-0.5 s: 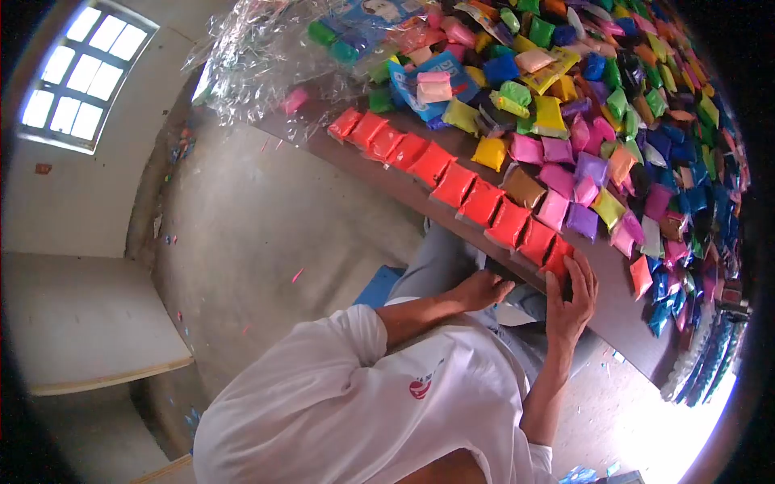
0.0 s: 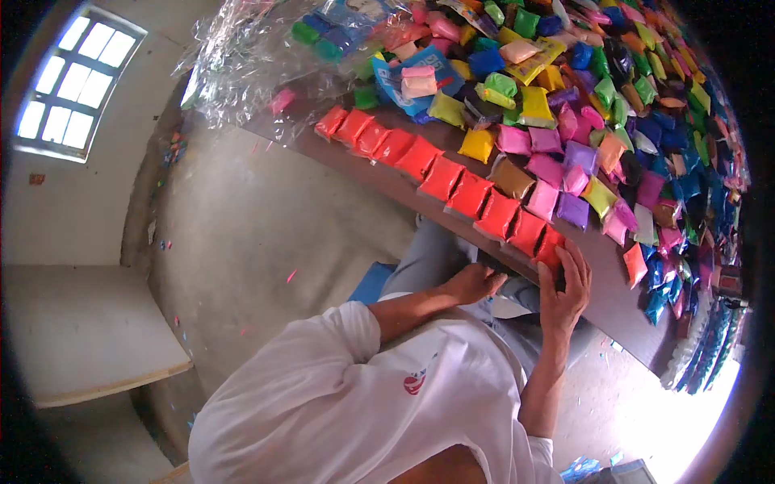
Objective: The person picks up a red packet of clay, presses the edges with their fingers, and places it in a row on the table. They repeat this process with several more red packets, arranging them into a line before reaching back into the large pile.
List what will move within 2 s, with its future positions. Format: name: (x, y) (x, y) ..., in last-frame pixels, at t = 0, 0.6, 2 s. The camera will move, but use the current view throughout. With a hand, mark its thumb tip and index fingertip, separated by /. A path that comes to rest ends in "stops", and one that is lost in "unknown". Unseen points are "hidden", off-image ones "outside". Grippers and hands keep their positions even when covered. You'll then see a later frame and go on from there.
red clay packet: (550, 248) (551, 249) (567, 253)
right hand: (548, 266)/(562, 250) (547, 266)/(561, 249) (569, 272)/(585, 260)

